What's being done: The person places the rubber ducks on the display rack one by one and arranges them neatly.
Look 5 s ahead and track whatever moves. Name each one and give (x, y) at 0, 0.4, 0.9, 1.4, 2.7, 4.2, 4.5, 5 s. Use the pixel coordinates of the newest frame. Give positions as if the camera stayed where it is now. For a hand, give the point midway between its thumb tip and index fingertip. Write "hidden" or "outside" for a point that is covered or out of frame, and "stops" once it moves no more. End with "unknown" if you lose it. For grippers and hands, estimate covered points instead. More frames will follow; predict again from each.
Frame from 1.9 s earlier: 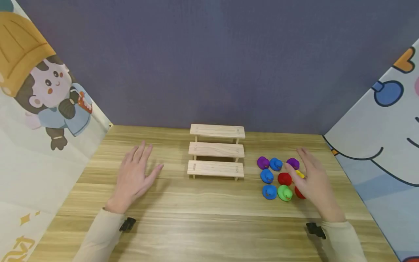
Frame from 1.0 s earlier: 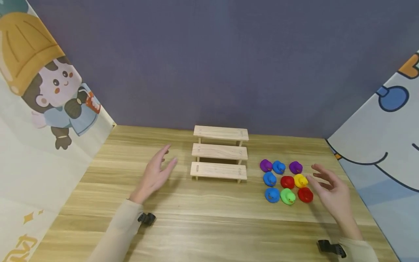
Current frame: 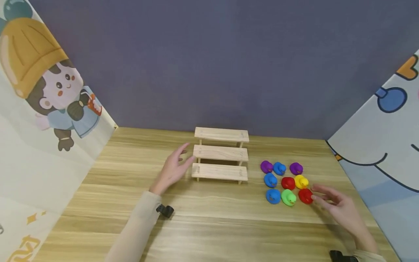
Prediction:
red rubber duck: (306, 196) (306, 196) (305, 196) (306, 196) (300, 179) (263, 157) (258, 154) (246, 148)
right hand: (316, 193) (313, 196) (313, 197) (315, 197) (309, 178) (269, 155) (263, 152) (251, 145)

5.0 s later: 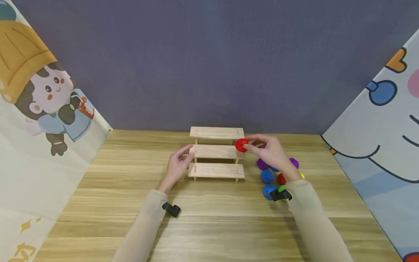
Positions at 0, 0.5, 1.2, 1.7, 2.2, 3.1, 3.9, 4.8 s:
red rubber duck: (242, 146) (231, 138) (219, 133) (212, 135) (207, 133) stops
right hand: (246, 143) (235, 136) (222, 130) (214, 131) (207, 130) (204, 127) (218, 124) (250, 139)

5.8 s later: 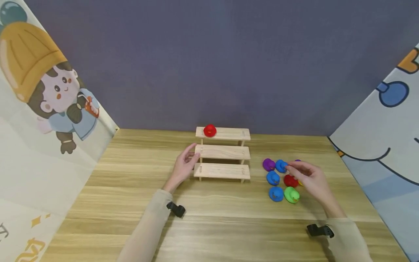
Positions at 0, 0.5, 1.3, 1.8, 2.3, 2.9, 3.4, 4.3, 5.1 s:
green rubber duck: (292, 194) (292, 194) (292, 194) (292, 193) (293, 193) (292, 185) (286, 177) (272, 160) (253, 144)
right hand: (291, 167) (298, 184) (299, 194) (298, 195) (299, 194) (298, 183) (293, 174) (278, 158) (257, 142)

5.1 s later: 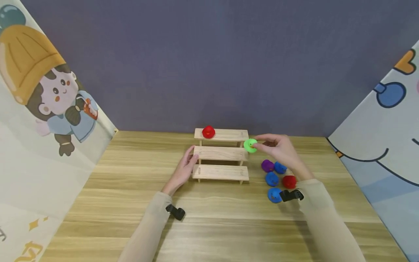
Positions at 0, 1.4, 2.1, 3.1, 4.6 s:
green rubber duck: (251, 146) (223, 132) (223, 136) stops
right hand: (256, 143) (226, 129) (225, 133) (225, 133) (255, 145)

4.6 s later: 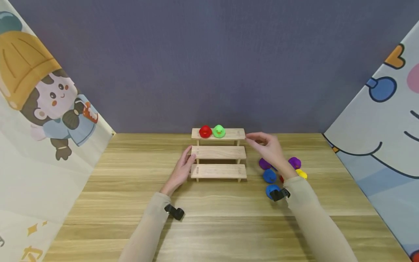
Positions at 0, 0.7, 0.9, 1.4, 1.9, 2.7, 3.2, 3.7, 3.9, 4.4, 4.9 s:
blue rubber duck: (272, 191) (272, 191) (272, 191) (272, 191) (272, 191) (272, 192) (271, 192) (269, 186) (268, 181) (265, 168) (258, 153)
right hand: (250, 138) (273, 166) (276, 174) (280, 185) (278, 188) (277, 193) (277, 192) (276, 187) (275, 182) (272, 168) (264, 153)

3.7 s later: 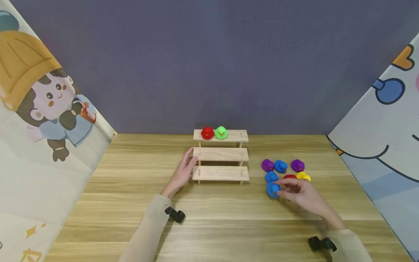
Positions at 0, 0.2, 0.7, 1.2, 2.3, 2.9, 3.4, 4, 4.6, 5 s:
blue rubber duck: (273, 190) (272, 185) (269, 171) (261, 156) (242, 137) (236, 136) stops
right hand: (280, 190) (278, 185) (276, 171) (267, 156) (247, 133) (240, 132) (238, 131) (237, 131) (238, 129) (246, 132)

